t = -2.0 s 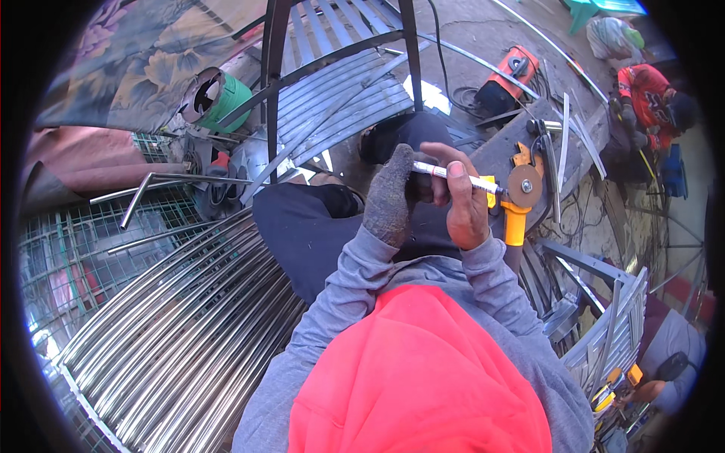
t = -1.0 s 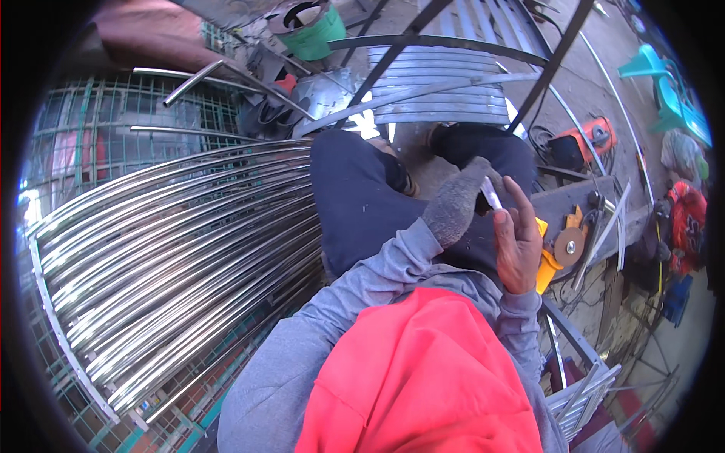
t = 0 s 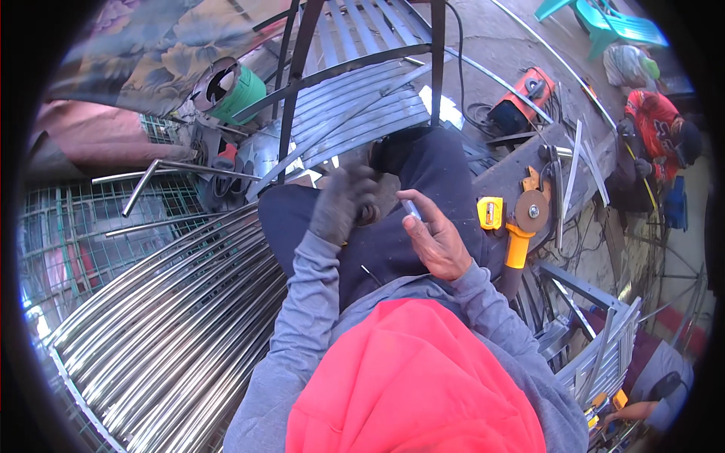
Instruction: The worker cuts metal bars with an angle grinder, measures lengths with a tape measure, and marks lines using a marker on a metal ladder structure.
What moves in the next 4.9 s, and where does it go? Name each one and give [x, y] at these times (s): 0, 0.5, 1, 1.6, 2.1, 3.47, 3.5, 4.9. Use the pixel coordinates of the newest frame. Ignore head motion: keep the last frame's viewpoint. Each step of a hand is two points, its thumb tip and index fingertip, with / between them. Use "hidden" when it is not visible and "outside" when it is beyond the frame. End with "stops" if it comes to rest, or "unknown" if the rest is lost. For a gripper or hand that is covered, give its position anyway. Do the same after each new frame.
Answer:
white marker pen: [413, 214] [450, 204] [446, 194] [391, 110] [409, 54] [452, 71] [451, 71] [460, 67]
small marker cap: [407, 205] [447, 193] [442, 181] [382, 93] [406, 37] [458, 59] [459, 58] [465, 54]
long flat grey metal bar: [334, 125] [338, 120] [230, 143] [209, 102] [260, 27] [274, 14] stops
left hand: [330, 175]/[353, 165] [268, 162]/[286, 162] [129, 207]/[140, 188] unknown
right hand: [407, 221]/[399, 197] [447, 206]/[445, 183] [439, 195]/[434, 184] [374, 118]/[385, 95] [392, 57]/[416, 34] [430, 61]/[432, 68] [430, 61]/[431, 68] [442, 61]/[447, 59]

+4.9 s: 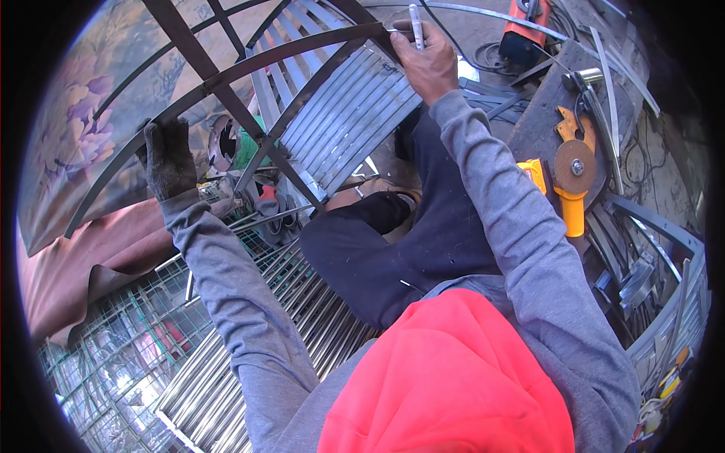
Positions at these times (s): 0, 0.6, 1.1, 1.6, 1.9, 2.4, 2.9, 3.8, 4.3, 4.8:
white marker pen: [418, 31] [409, 35] [421, 29] [424, 24] [421, 22] [436, 27] [451, 94] [452, 93] [450, 95] [444, 95]
small marker cap: [413, 12] [405, 17] [418, 12] [420, 7] [415, 5] [432, 10] [442, 78] [445, 77] [443, 80] [438, 82]
long flat grey metal bar: [207, 87] [202, 92] [183, 97] [170, 108] [159, 115] [125, 151] [107, 162] [172, 104] [193, 91] [209, 84]
left hand: [147, 138]/[148, 123] [148, 136]/[148, 125] [153, 124]/[148, 116] [170, 104]/[169, 97] [180, 99]/[186, 88] [202, 83]/[206, 76] [202, 80]/[208, 73] [199, 84]/[207, 77] [203, 90]/[206, 80] [195, 96]/[200, 87]
right hand: [393, 35]/[399, 28] [378, 41]/[390, 41] [387, 34]/[400, 37] [393, 31]/[403, 32] [391, 30]/[399, 31] [404, 34]/[414, 33] [428, 97]/[434, 93] [430, 101]/[437, 99] stops

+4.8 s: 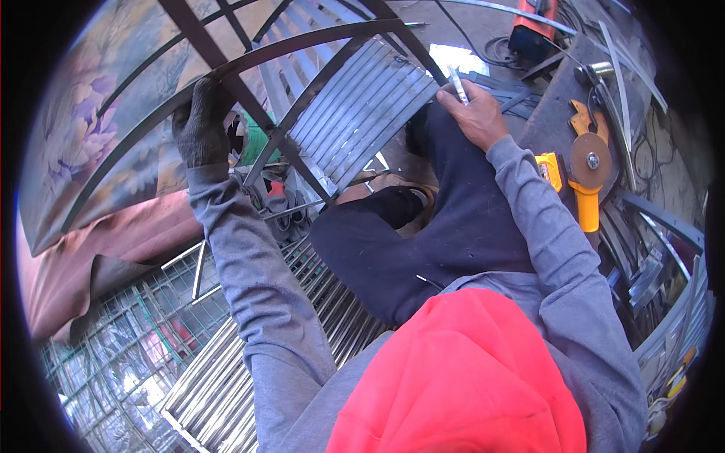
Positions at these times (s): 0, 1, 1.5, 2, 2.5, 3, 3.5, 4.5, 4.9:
white marker pen: [459, 87] [453, 89] [449, 89] [450, 90] [451, 89] [481, 90] [599, 209] [526, 179] [440, 75]
small marker cap: [452, 74] [445, 74] [441, 72] [442, 72] [443, 71] [476, 80] [596, 202] hidden hidden
long flat grey metal bar: [217, 75] [213, 80] [209, 87] [200, 100] [203, 93] [213, 80] [210, 70] [210, 79] [206, 92]
left hand: [203, 87]/[208, 78] [191, 95]/[203, 88] [202, 108]/[197, 96] [172, 117]/[189, 103] [198, 111]/[195, 102] [202, 100]/[202, 98] [174, 98]/[191, 87] [192, 99]/[201, 91] [206, 111]/[197, 102]
right hand: [441, 94]/[446, 91] [437, 93]/[443, 96] [436, 93]/[439, 96] [437, 92]/[439, 96] [438, 87]/[438, 93] [480, 97]/[469, 88] [594, 214]/[594, 200] [533, 156]/[513, 143] [422, 57]/[416, 47]

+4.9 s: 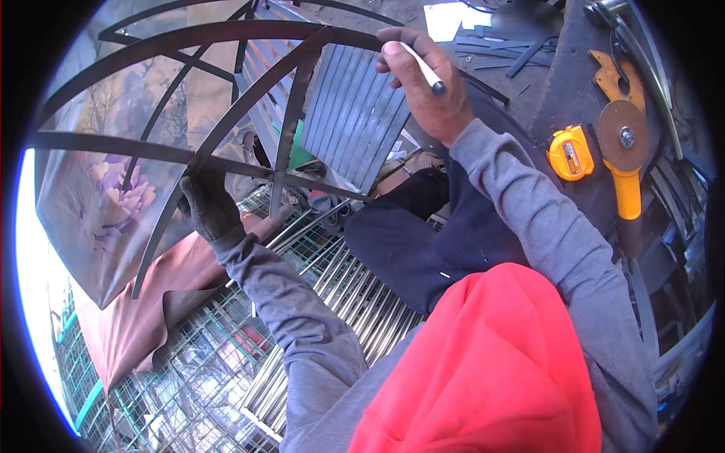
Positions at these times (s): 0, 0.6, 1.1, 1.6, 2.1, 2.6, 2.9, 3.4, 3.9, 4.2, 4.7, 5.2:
white marker pen: [420, 66] [427, 71] [427, 70] [427, 70] [424, 73] [427, 75] [430, 76] [446, 70] [424, 83] [421, 82] [413, 85] [409, 84]
long flat grey metal bar: [203, 154] [205, 162] [207, 157] [207, 153] [204, 151] [204, 142] [204, 146] [185, 163] [202, 147] [203, 147] [199, 148] [207, 143]
left hand: [210, 171]/[199, 165] [184, 191]/[196, 172] [193, 181]/[198, 168] [189, 182]/[197, 167] [180, 185]/[192, 161] [200, 167]/[203, 159] [184, 180]/[193, 162] [194, 164]/[194, 155] [204, 170]/[200, 162] [210, 167]/[200, 158] [208, 169]/[199, 165] [213, 164]/[204, 160]
right hand: [389, 54]/[383, 40] [407, 58]/[403, 45] [404, 65]/[405, 50] [403, 66]/[404, 49] [400, 67]/[394, 55] [398, 67]/[392, 55] [405, 70]/[393, 57] [416, 56]/[405, 46] [402, 70]/[394, 55] [398, 79]/[394, 62] [393, 81]/[384, 62] [396, 84]/[385, 64]

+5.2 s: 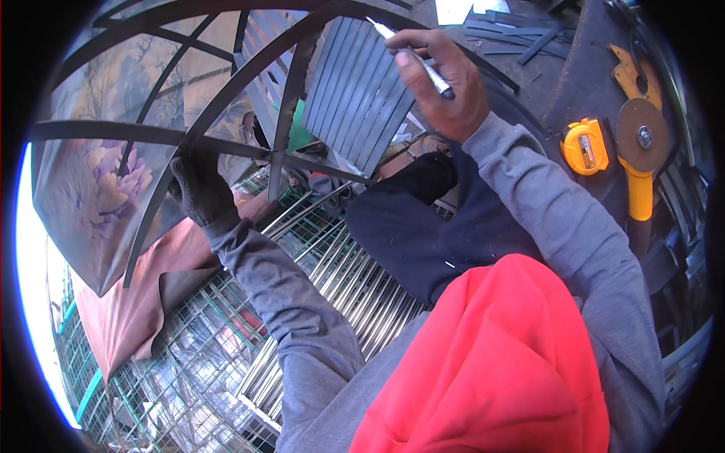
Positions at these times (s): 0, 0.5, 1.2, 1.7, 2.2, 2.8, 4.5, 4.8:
white marker pen: [417, 63] [411, 54] [422, 64] [425, 64] [413, 59] [409, 54] [433, 58] [412, 62]
left hand: [207, 147]/[198, 144] [180, 167]/[188, 154] [205, 146]/[197, 141] [201, 142]/[195, 139] [183, 149]/[190, 138] [192, 147]/[188, 139] [187, 148]/[197, 130] [203, 148]/[198, 145]
right hand: [403, 62]/[391, 41] [400, 58]/[388, 37] [387, 51]/[386, 25] [382, 44]/[379, 25] [383, 46]/[381, 28] [382, 45]/[381, 25] [422, 50]/[418, 31] [382, 48]/[383, 28]

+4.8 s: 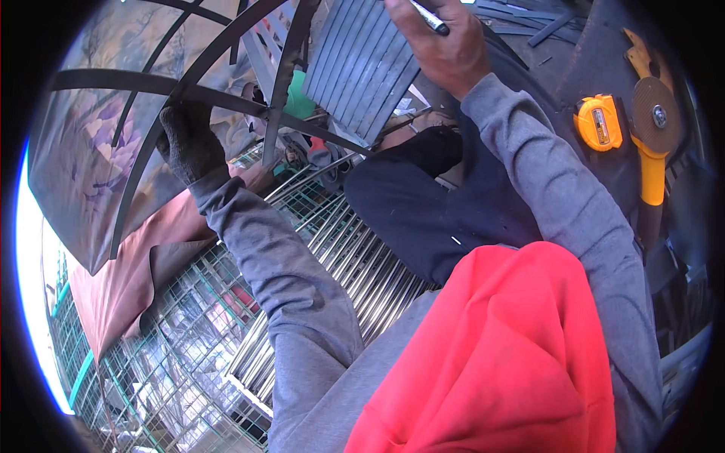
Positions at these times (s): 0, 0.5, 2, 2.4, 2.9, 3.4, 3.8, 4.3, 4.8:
white marker pen: [425, 15] [412, 9] [408, 8] [448, 5] [634, 142] [662, 190] [689, 220] [660, 185] [672, 175]
long flat grey metal bar: [187, 82] [186, 83] [188, 83] [191, 80] [348, 139] [410, 160] [478, 151] [477, 149] [496, 165]
left hand: [198, 107]/[193, 104] [194, 108]/[188, 104] [174, 113]/[181, 102] [182, 113]/[188, 101] [289, 195]/[295, 174] [367, 182]/[370, 170] [439, 171]/[436, 148] [441, 168]/[438, 151] [517, 176]/[506, 175]
right hand: outside outside outside outside [629, 125]/[617, 99] [657, 172]/[656, 142] [690, 204]/[690, 180] [651, 165]/[649, 149] [661, 152]/[659, 132]

